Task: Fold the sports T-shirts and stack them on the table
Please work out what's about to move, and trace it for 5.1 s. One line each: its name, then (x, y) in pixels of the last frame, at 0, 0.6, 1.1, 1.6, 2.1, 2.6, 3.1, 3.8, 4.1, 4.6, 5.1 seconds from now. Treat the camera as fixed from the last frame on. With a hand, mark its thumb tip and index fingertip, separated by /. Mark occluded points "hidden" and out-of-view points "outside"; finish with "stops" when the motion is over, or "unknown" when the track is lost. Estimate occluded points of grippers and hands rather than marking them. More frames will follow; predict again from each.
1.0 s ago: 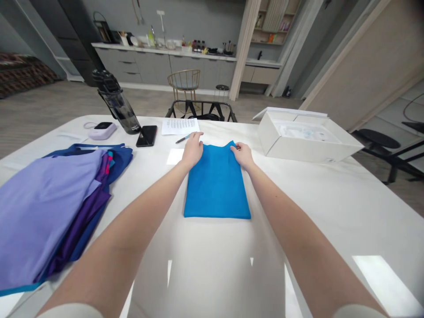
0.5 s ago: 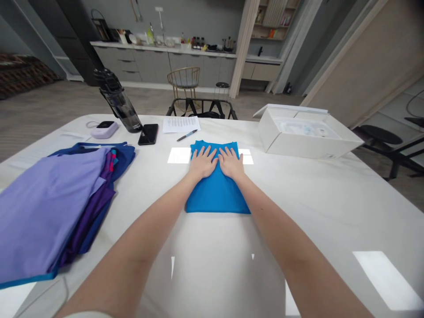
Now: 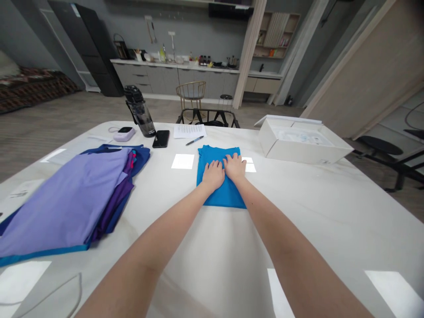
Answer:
folded turquoise-blue T-shirt: (222, 177) (221, 174) (221, 174) (221, 174) (221, 174) (223, 176) (221, 187) (228, 222) (228, 226) (226, 221) (235, 220)
left hand: (224, 169)/(222, 163) (222, 175)/(221, 167) (222, 194)/(224, 180) (219, 211)/(214, 191) (195, 216)/(203, 204) (198, 204)/(202, 203) (192, 222)/(199, 223) (188, 276)/(197, 269) (209, 273)/(208, 254) (225, 243)/(221, 219) (237, 231)/(230, 208)
right hand: (225, 158)/(227, 156) (226, 173)/(225, 165) (224, 183)/(223, 172) (230, 202)/(233, 187) (247, 211)/(249, 202) (247, 209)/(245, 206) (251, 221)/(248, 219) (264, 275)/(260, 274) (257, 251)/(258, 238) (247, 205)/(253, 208) (257, 201)/(258, 202)

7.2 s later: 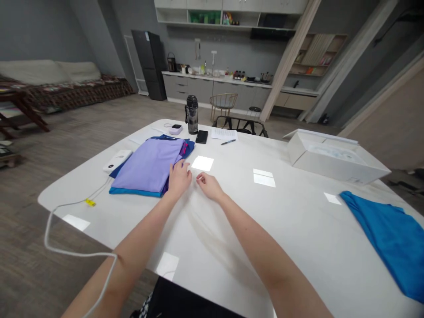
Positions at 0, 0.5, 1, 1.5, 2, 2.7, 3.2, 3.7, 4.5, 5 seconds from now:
lavender printed T-shirt: (148, 164) (147, 164) (180, 165) (234, 189) (242, 209) (257, 217) (257, 220) (248, 214) (249, 215) (246, 209)
left hand: (189, 171)/(190, 165) (160, 159)/(161, 157) (216, 179)/(219, 179) (275, 219)/(270, 219) (243, 184)/(235, 175) (279, 194)/(275, 185) (274, 185)/(271, 188) unknown
right hand: (199, 181)/(197, 180) (206, 194)/(204, 196) (229, 193)/(228, 192) (267, 205)/(264, 197) (255, 235)/(251, 215) (269, 251)/(261, 241) (277, 214)/(288, 220) (272, 214)/(279, 220) stops

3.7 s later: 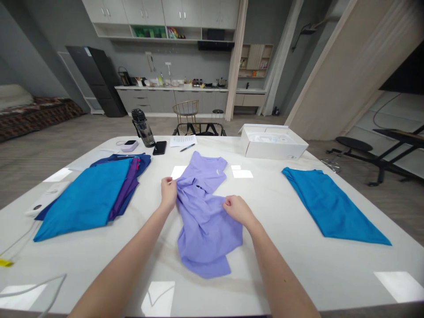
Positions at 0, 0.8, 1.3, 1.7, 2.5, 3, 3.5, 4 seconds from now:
lavender printed T-shirt: (206, 212) (208, 213) (204, 208) (201, 206) (198, 206) (199, 207) (209, 200) (210, 198)
right hand: (227, 205)/(231, 208) (227, 204)/(232, 208) (226, 203)/(231, 208) (225, 202)/(230, 208) (199, 172)/(200, 173) (189, 176)/(190, 177) (260, 174)/(260, 175) (242, 178)/(242, 174)

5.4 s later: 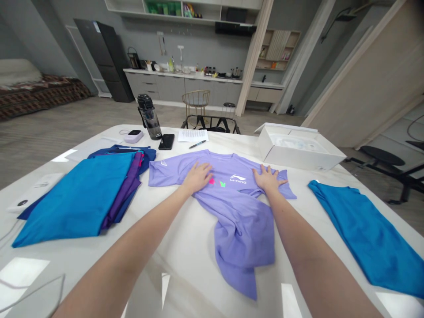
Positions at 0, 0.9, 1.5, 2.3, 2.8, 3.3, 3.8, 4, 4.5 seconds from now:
lavender printed T-shirt: (233, 203) (232, 201) (209, 230) (208, 230) (211, 242) (216, 246) (218, 243) (218, 240) (221, 233)
left hand: (213, 174)/(214, 167) (223, 196)/(228, 195) (189, 252)/(202, 254) (202, 305)/(201, 262) outside/(196, 305) outside (204, 304)/(209, 264) (210, 287)/(213, 251) (220, 200)/(216, 187)
right hand: (256, 167)/(263, 163) (249, 210)/(253, 212) outside (254, 281)/(256, 277) outside outside (254, 288)/(255, 255) (253, 269)/(254, 242) (259, 194)/(264, 187)

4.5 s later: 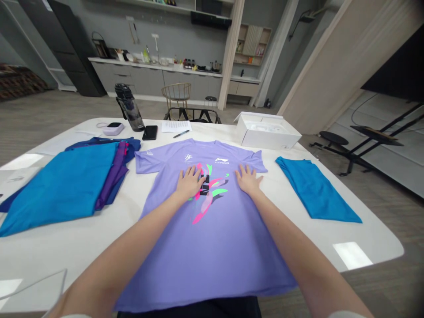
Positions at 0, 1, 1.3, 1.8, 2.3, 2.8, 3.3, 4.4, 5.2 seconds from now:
lavender printed T-shirt: (207, 205) (207, 199) (209, 199) (210, 195) (207, 196) (206, 193) (210, 187) (199, 193) (197, 194)
left hand: (204, 177)/(201, 169) (199, 155)/(197, 148) (228, 154)/(227, 150) (225, 148)/(224, 143) (225, 147)/(223, 142) (220, 142)/(222, 139) (220, 140)/(221, 141) (201, 144)/(203, 139) (200, 158)/(198, 152)
right hand: (237, 170)/(241, 165) (245, 157)/(249, 152) (245, 157)/(250, 154) (258, 154)/(264, 152) (258, 156)/(261, 157) (261, 152)/(262, 155) (259, 143)/(259, 145) (223, 137)/(221, 140) (206, 151)/(207, 146)

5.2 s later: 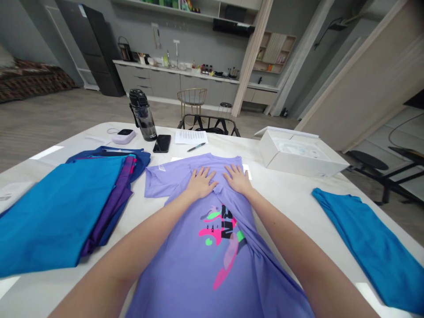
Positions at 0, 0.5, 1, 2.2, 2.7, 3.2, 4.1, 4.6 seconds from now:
lavender printed T-shirt: (211, 230) (211, 237) (211, 256) (205, 291) outside (206, 308) (205, 269) (208, 242)
left hand: (218, 182)/(216, 172) (218, 183)/(215, 172) (232, 220)/(243, 216) outside outside outside (238, 308)/(238, 274) (215, 184)/(217, 177)
right hand: (225, 172)/(226, 165) (221, 201)/(222, 187) (257, 259)/(252, 240) outside outside outside (250, 294)/(245, 280) (242, 183)/(242, 177)

